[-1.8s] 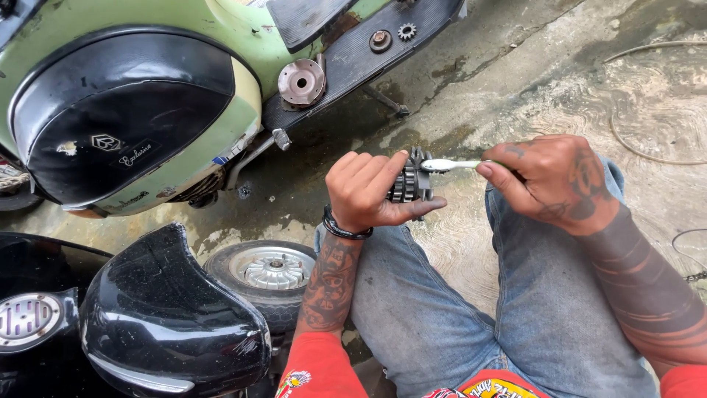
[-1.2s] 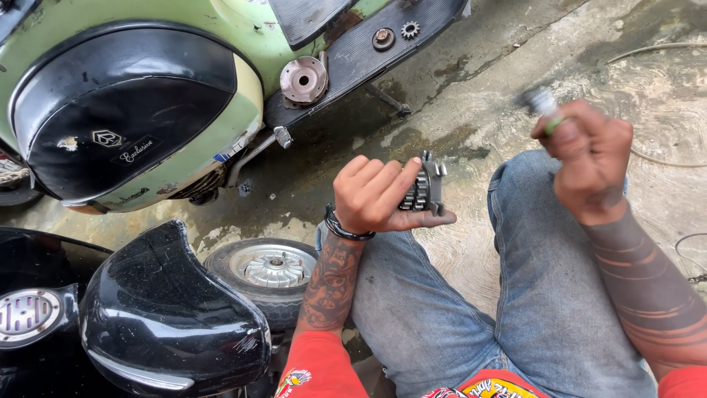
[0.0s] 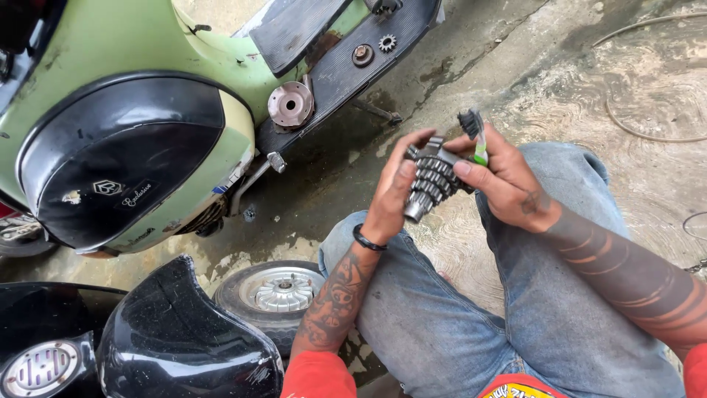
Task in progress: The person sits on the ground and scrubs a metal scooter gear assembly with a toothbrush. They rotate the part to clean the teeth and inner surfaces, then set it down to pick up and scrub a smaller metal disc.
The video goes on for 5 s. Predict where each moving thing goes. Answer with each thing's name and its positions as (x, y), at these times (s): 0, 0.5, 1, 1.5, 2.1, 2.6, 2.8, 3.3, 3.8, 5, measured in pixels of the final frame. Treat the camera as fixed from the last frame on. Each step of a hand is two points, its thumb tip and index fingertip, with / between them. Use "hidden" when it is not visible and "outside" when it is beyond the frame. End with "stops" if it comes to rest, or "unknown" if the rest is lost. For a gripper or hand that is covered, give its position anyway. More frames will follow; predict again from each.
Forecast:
stepped metal gear assembly: (433, 179) (440, 179) (431, 185) (411, 172) (370, 184) (375, 189) (368, 186) (376, 186) (366, 183) (371, 173)
white and green toothbrush: (479, 149) (485, 147) (473, 175) (486, 147) (455, 181) (442, 181) (444, 171) (445, 179) (446, 173) (445, 172)
left hand: (411, 161)/(432, 127) (408, 162)/(431, 142) (380, 161)/(426, 137) (362, 155)/(404, 127) (337, 161)/(340, 156) (349, 167)/(349, 161) (338, 165)/(339, 160) (348, 163)/(350, 157) (334, 156)/(339, 149) (342, 149)/(348, 138)
right hand: (459, 163)/(450, 146) (468, 153)/(461, 144) (448, 189)/(446, 171) (472, 165)/(457, 148) (458, 190)/(454, 181) (448, 184)/(439, 167) (452, 176)/(444, 158) stops

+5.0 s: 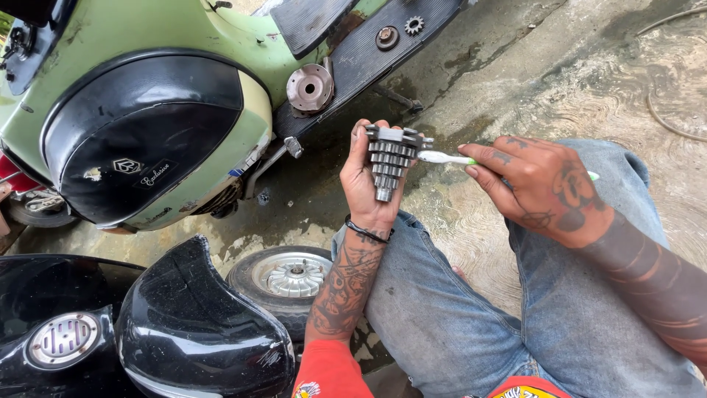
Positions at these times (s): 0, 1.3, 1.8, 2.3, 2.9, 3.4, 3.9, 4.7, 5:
stepped metal gear assembly: (389, 159) (392, 166) (394, 172) stops
white and green toothbrush: (466, 160) (461, 169) (465, 172) (452, 190) stops
left hand: (360, 133)/(366, 123) (359, 140)/(365, 135) (361, 147)/(366, 139) stops
right hand: (475, 167)/(465, 147) (469, 173)/(459, 147) (471, 177)/(461, 164) (460, 197)/(446, 176) (460, 199)/(446, 183) (461, 200)/(445, 186) (464, 196)/(447, 181) (463, 198)/(448, 182) (460, 201)/(446, 186)

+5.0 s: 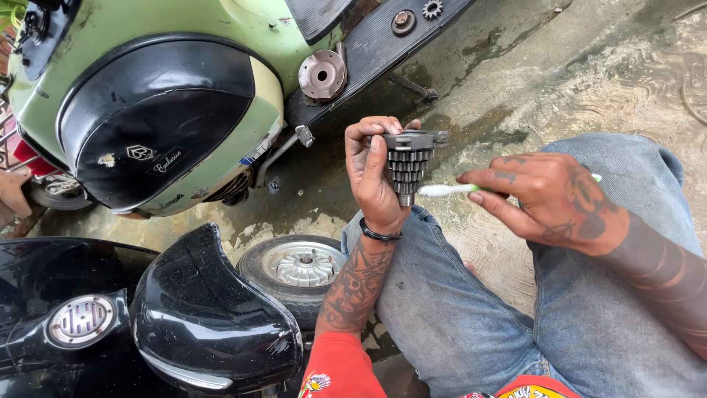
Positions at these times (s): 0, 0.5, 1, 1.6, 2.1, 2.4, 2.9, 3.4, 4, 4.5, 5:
stepped metal gear assembly: (408, 164) (439, 145) (463, 146) (474, 134) (461, 137) (444, 138) (436, 141) (432, 143) (430, 146) (415, 143) (403, 150)
white and green toothbrush: (470, 188) (514, 135) (521, 120) (525, 124) (491, 168) (491, 142) (477, 157) (485, 147) (477, 168) (475, 163) (470, 170)
left hand: (377, 140)/(380, 132) (411, 114)/(421, 106) (437, 114)/(457, 99) (457, 126)/(465, 117) (430, 113)/(441, 126) (412, 111)/(434, 117) (408, 113)/(421, 116) (410, 112)/(409, 123) (409, 114)/(406, 120) (391, 119)/(390, 112) (388, 126)/(373, 114)
right hand: (478, 194)/(464, 179) (510, 159)/(495, 113) (499, 147)/(492, 131) (490, 150)/(492, 130) (464, 194)/(457, 186) (496, 156)/(472, 133) (482, 170)/(472, 152) (490, 157)/(478, 140) (481, 178)/(468, 166) (489, 177)/(472, 155) (477, 178)/(466, 167)

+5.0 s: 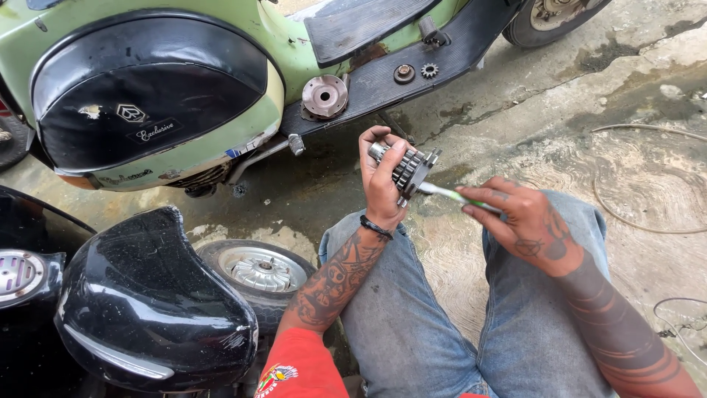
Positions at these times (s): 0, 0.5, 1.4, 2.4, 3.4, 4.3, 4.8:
white and green toothbrush: (462, 198) (462, 200) (467, 190) (465, 197) (495, 172) (495, 172) (500, 162)
left hand: (400, 143)/(386, 131) (396, 144)/(382, 130) (384, 140)/(387, 135) (389, 143)/(402, 137) (397, 145)/(411, 136) (402, 151)/(395, 134) (405, 153)/(393, 134)
right hand: (466, 205)/(458, 195) (465, 208)/(457, 198) (470, 199)/(462, 184) (465, 209)/(461, 190) (492, 185)/(496, 161) (495, 180)/(496, 161) (504, 175)/(502, 154)

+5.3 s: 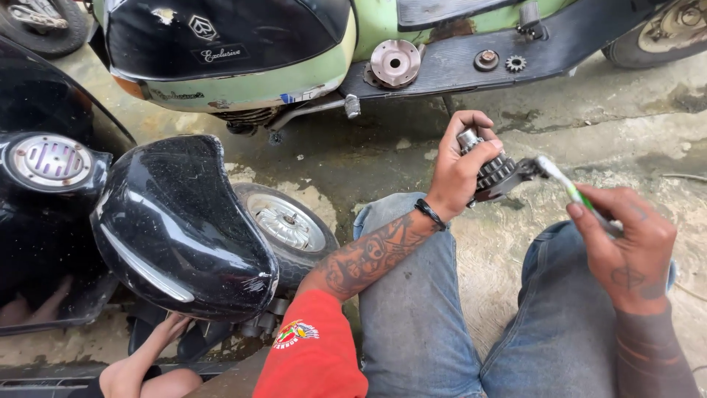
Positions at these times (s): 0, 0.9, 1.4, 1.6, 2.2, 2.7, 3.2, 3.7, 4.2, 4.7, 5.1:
stepped metal gear assembly: (493, 169) (492, 173) (492, 174) (492, 174) (498, 189) (498, 189) (500, 189) stops
white and green toothbrush: (576, 195) (573, 204) (579, 204) (576, 205) (586, 201) (596, 199) (593, 200) (597, 204) (584, 207) (598, 203) (601, 204)
left hand: (493, 147)/(489, 126) (492, 151)/(488, 130) (494, 153)/(491, 131) (494, 154)/(492, 132) (508, 167)/(517, 145) (508, 167)/(520, 147) (510, 168)/(523, 146) (513, 169)/(525, 148) stops
right hand: (575, 207)/(578, 186) (570, 218)/(577, 193) (575, 215)/(581, 191) (572, 218)/(577, 193) (582, 213)/(581, 192) (598, 213)/(600, 190) (597, 215)/(597, 192) (598, 216)/(600, 193) (584, 218)/(587, 195) (599, 215)/(601, 192) (602, 215)/(602, 192)

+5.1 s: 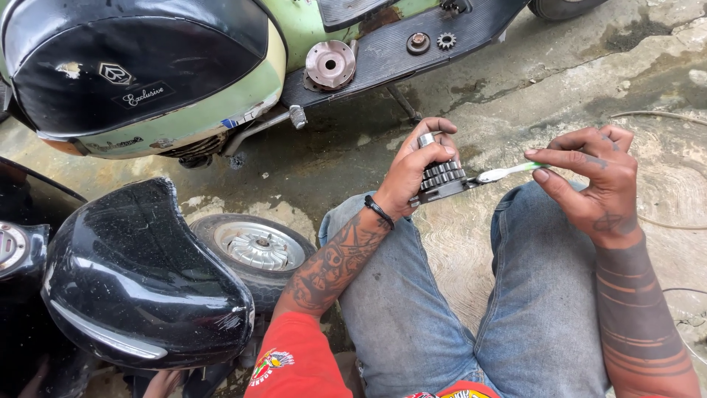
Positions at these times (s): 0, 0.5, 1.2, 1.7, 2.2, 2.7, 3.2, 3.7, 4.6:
stepped metal gear assembly: (441, 172) (439, 174) (440, 174) (429, 157) (410, 149) (418, 152) stops
white and green toothbrush: (530, 166) (527, 168) (524, 173) (515, 181) (486, 184) (480, 189) (485, 189) (479, 193) (476, 193)
left hand: (446, 151)/(454, 128) (445, 152)/(453, 129) (448, 154)/(455, 132) (424, 134)/(415, 111) (403, 122)/(384, 108) (408, 131)/(393, 125) (418, 136)/(396, 131) (413, 135)/(392, 127) (411, 137)/(394, 126)
right hand: (534, 175)/(529, 154) (532, 177)/(528, 155) (533, 176)/(523, 161) (519, 190)/(519, 169) (487, 198)/(483, 172) (485, 206)/(477, 182) (489, 204)/(480, 180) (490, 210)/(477, 187) (485, 209)/(472, 186)

